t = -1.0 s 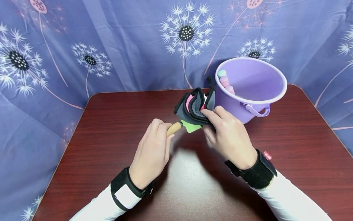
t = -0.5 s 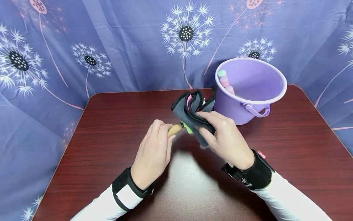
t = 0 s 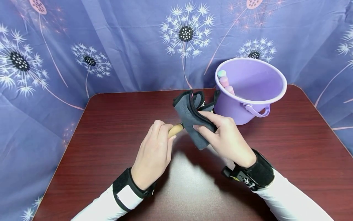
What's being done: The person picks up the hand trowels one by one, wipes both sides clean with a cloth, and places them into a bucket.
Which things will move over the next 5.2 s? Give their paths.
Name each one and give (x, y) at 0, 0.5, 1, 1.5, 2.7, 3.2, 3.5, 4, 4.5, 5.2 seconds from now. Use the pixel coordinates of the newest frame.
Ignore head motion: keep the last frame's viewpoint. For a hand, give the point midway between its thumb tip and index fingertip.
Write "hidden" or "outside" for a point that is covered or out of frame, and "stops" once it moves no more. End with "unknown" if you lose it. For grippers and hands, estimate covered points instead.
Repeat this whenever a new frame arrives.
green hand trowel with wooden handle: (184, 125) (184, 124) (185, 126) (187, 123) (182, 114) (179, 115) (178, 117) (177, 119) (177, 120) (183, 125)
gray and pink folded cloth: (196, 117) (195, 117) (192, 114) (198, 105) (203, 102) (196, 113) (193, 120) (191, 122) (190, 122) (192, 116)
left hand: (175, 131) (175, 130) (175, 133) (174, 129) (167, 125) (168, 125) (169, 126) (170, 126) (171, 127) (176, 131)
right hand: (196, 121) (194, 121) (201, 119) (212, 109) (212, 109) (201, 121) (193, 126) (191, 128) (192, 130) (198, 123)

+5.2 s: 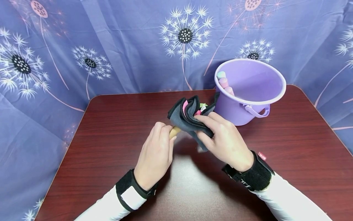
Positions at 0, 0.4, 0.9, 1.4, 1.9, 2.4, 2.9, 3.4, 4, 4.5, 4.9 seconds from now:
green hand trowel with wooden handle: (183, 126) (186, 128) (186, 127) (187, 125) (185, 120) (181, 116) (178, 115) (177, 114) (178, 117) (180, 118) (180, 123)
gray and pink folded cloth: (192, 117) (193, 114) (191, 111) (195, 109) (202, 103) (208, 99) (206, 101) (199, 108) (191, 120) (190, 125) (189, 130)
left hand: (175, 132) (178, 134) (176, 133) (174, 131) (170, 129) (165, 126) (163, 124) (164, 124) (166, 125) (169, 127) (171, 129)
right hand: (198, 124) (200, 120) (204, 117) (207, 111) (216, 106) (219, 104) (217, 105) (209, 110) (202, 121) (200, 126) (199, 130)

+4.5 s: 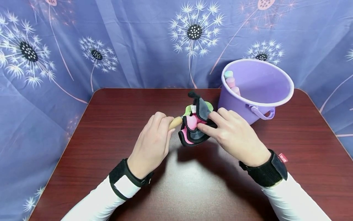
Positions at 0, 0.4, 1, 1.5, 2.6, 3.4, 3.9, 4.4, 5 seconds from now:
green hand trowel with wooden handle: (187, 116) (187, 121) (187, 122) (189, 114) (187, 112) (193, 112) (195, 116) (184, 114) (182, 116)
gray and pink folded cloth: (197, 123) (195, 128) (198, 125) (209, 115) (225, 100) (226, 97) (215, 101) (200, 110) (198, 114)
left hand: (175, 124) (177, 126) (175, 128) (173, 123) (170, 121) (178, 127) (186, 135) (178, 131) (178, 130)
right hand: (207, 125) (206, 128) (209, 124) (218, 114) (238, 100) (226, 104) (219, 108) (208, 119) (206, 123)

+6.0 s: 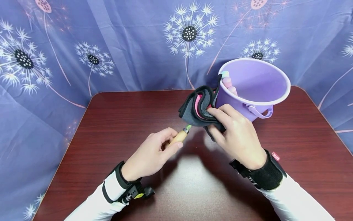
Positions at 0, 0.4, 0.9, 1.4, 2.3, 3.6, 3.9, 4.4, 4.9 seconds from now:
gray and pink folded cloth: (201, 109) (208, 103) (214, 98) (209, 100) (193, 113) (196, 115) (200, 112) (209, 103) (216, 96)
right hand: (211, 116) (218, 110) (224, 105) (220, 108) (205, 121) (204, 124) (208, 120) (218, 110) (225, 104)

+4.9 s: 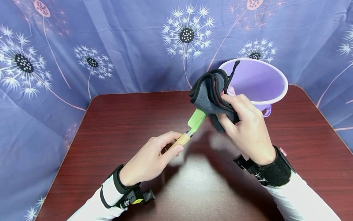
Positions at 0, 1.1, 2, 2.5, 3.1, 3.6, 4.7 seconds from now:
green hand trowel with wooden handle: (194, 125) (192, 123) (181, 115) (179, 116) (183, 118) (186, 118) (197, 126)
gray and pink folded cloth: (213, 96) (211, 95) (198, 107) (194, 112) (198, 118) (205, 116) (228, 97)
left hand: (187, 145) (181, 145) (176, 135) (177, 136) (182, 135) (185, 138) (190, 147)
right hand: (222, 104) (222, 102) (207, 117) (203, 122) (199, 126) (204, 120) (225, 102)

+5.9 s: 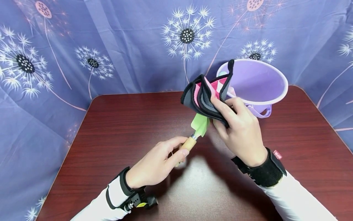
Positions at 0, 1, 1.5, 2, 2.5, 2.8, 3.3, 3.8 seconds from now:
green hand trowel with wooden handle: (199, 129) (187, 130) (181, 124) (178, 125) (178, 125) (182, 122) (186, 124) (182, 126)
gray and pink folded cloth: (207, 99) (189, 114) (191, 114) (193, 114) (195, 112) (199, 110) (203, 105) (206, 103)
left hand: (193, 150) (183, 142) (179, 134) (176, 134) (175, 134) (176, 135) (174, 140) (167, 144)
right hand: (217, 106) (200, 123) (199, 124) (203, 122) (208, 118) (212, 114) (216, 110) (217, 108)

